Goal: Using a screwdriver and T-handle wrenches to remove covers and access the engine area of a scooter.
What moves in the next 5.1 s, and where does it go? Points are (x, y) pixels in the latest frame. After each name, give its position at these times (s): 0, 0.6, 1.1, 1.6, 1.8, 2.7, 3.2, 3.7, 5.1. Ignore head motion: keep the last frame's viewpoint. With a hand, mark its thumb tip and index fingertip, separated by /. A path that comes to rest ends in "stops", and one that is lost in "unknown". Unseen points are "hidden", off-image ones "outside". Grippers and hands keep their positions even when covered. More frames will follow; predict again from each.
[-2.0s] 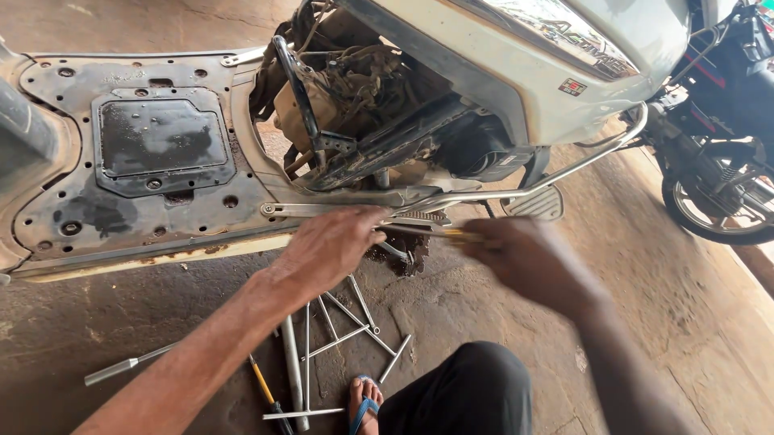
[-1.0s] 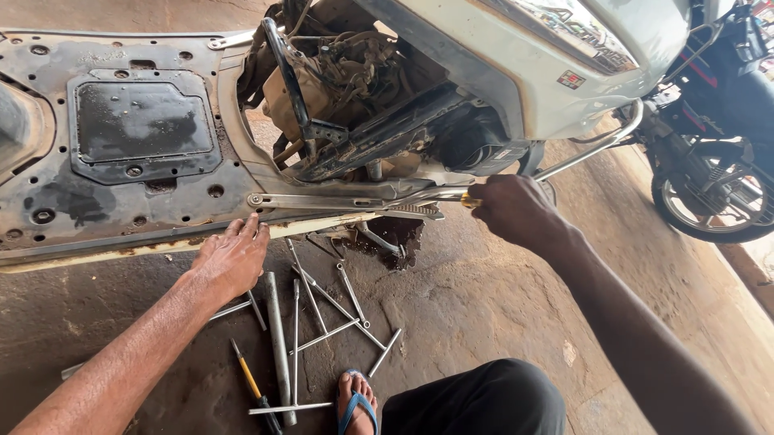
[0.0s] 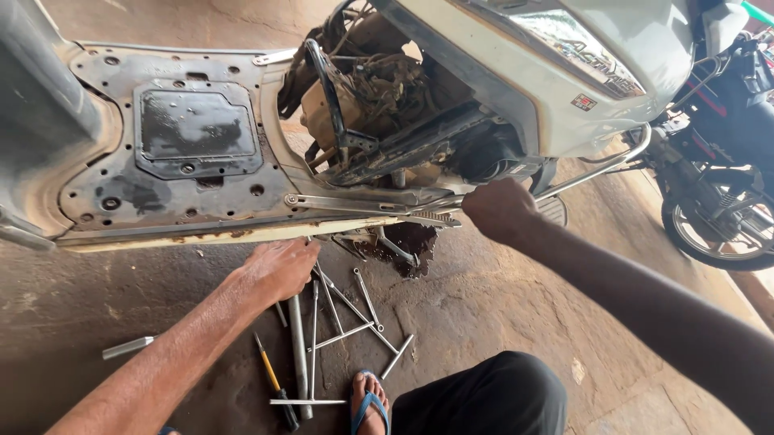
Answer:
long steel screwdriver with black and amber handle: (452, 203) (512, 261) (291, 356) (279, 376) (283, 378) (271, 391) stops
steel T-handle socket wrench: (313, 350) (313, 350) (313, 350) (313, 350) (313, 350) (313, 350) (313, 350) (313, 350) (319, 333)
left hand: (298, 267)/(307, 248) (288, 279)/(297, 263) (262, 304)/(268, 298) (238, 312)/(241, 307) (234, 320)/(240, 309) (229, 315)/(241, 301) (212, 318)/(218, 316) (211, 319)/(219, 318) (224, 305)/(224, 307)
right hand: (486, 212)/(490, 216) (525, 267)/(529, 263) (325, 361)/(324, 356) (297, 405)/(303, 404) (287, 421)/(301, 415) (292, 386)/(301, 400) (336, 355)/(337, 357) (366, 337)/(366, 336) (339, 286)/(347, 293)

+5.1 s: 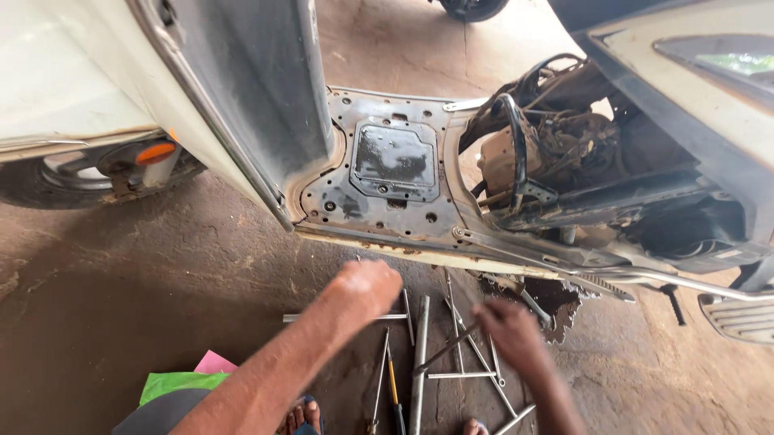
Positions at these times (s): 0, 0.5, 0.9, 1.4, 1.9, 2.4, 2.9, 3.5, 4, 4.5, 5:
steel T-handle socket wrench: (453, 342) (356, 139) (334, 134) (339, 129) (332, 134) (321, 141) (320, 144) (438, 153) (452, 166) (447, 154) (482, 158)
left hand: (382, 291)/(380, 294) (300, 219)/(290, 206) (315, 172)/(307, 150) (354, 144)/(340, 115) (337, 134)/(347, 129) (252, 67)/(280, 80) (260, 58)/(286, 77) (352, 84)/(356, 97) (358, 91)/(356, 103) (361, 98)/(359, 109) (359, 99)/(356, 110)
right hand: (475, 308)/(478, 318) (353, 90)/(373, 103) (325, 82)/(339, 86) (342, 87)/(348, 84) (311, 96)/(330, 98) (315, 84)/(324, 79) (316, 87)/(321, 80) (441, 103)/(461, 113) (457, 115)/(478, 127) (454, 95)/(467, 108) (525, 121)/(530, 123)

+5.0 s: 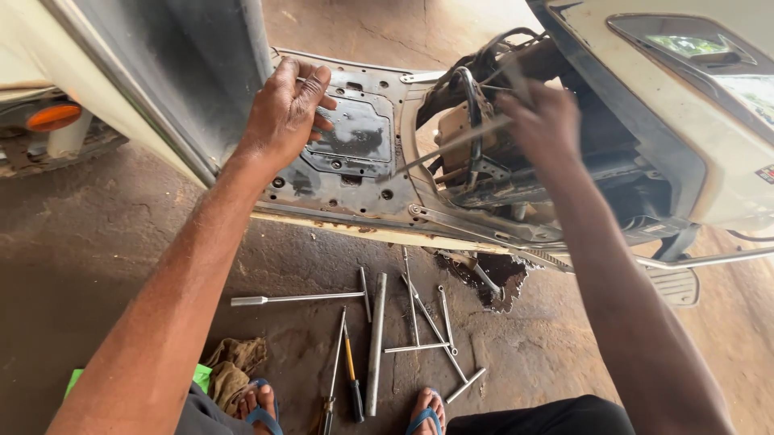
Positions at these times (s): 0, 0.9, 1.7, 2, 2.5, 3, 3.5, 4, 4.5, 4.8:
steel T-handle socket wrench: (460, 140) (346, 360) (335, 388) stops
yellow-shafted flat screwdriver with black handle: (352, 371) (352, 371) (407, 314) (461, 282) (425, 220) (433, 220) (398, 200) (432, 198) (443, 251) (418, 259)
left hand: (326, 69)/(322, 81) (347, 105)/(350, 107) (361, 137)/(346, 125) (356, 146)/(342, 139) (346, 171)/(333, 157) (331, 149)/(318, 135) (336, 157)/(321, 137) (328, 152)/(311, 131) stops
right hand: (501, 101)/(505, 104) (381, 390)/(380, 398) (390, 342)/(399, 338) (444, 304)/(449, 294) (440, 216)/(438, 216) (450, 215)/(447, 217) (426, 194)/(433, 197) (452, 199)/(456, 205) (452, 250)/(445, 249) (429, 259)/(424, 252)

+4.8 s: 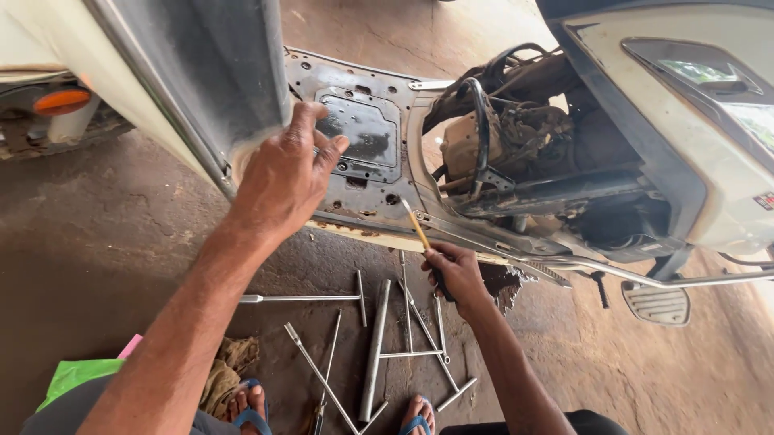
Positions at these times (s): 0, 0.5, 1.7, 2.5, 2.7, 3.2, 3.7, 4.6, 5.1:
yellow-shafted flat screwdriver with black handle: (427, 247) (421, 258) (434, 186) (430, 246) (431, 229) (425, 210) (428, 214) (439, 198) (432, 238)
left hand: (336, 140)/(320, 117) (337, 142)/(320, 117) (326, 137)/(309, 112) (335, 140)/(317, 112) (335, 139)/(317, 110) (330, 134)/(314, 102) (326, 131)/(310, 105) (331, 136)/(314, 107) (333, 138)/(316, 106)
right hand: (427, 254)/(422, 248) (423, 270)/(421, 260) (442, 190)/(453, 190) (431, 263)/(431, 252) (434, 246)/(434, 231) (439, 219)/(433, 217) (440, 227)/(438, 220) (444, 206)/(450, 211) (428, 249)/(432, 236)

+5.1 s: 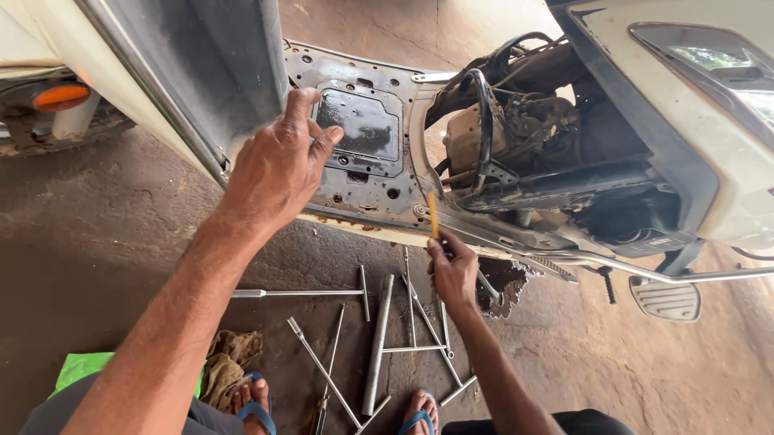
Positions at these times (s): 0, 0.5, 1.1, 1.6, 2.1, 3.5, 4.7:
yellow-shafted flat screwdriver with black handle: (435, 234) (422, 218) (422, 216) (439, 226) (444, 239) (451, 191) (421, 207)
right hand: (431, 246)/(435, 233) (436, 232)/(437, 230) (431, 234)/(430, 230) (444, 243)/(443, 228) (444, 257)/(443, 238) (459, 190)/(452, 190) (425, 219)/(425, 218)

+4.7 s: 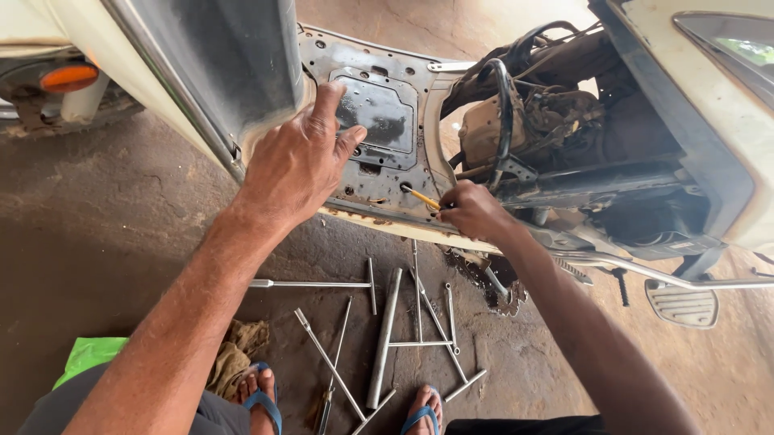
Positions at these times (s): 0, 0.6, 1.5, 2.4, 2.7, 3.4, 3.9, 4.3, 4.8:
yellow-shafted flat screwdriver with black handle: (437, 204) (451, 214) (398, 204) (388, 188) (397, 191) (422, 231) (340, 237) (360, 224) (384, 248)
left hand: (357, 131)/(339, 88) (358, 131)/(338, 93) (352, 122)/(327, 79) (346, 117)/(324, 71) (345, 115)/(322, 71) (342, 119)/(320, 76) (321, 102)/(296, 67) (318, 95)/(289, 57) (323, 106)/(295, 67)
right hand: (441, 217)/(440, 216) (453, 230)/(452, 218) (420, 208)/(411, 202) (409, 187)/(421, 192) (406, 198)/(400, 201) (413, 253)/(411, 247) (349, 254)/(343, 244) (364, 247)/(356, 238) (384, 274)/(382, 258)

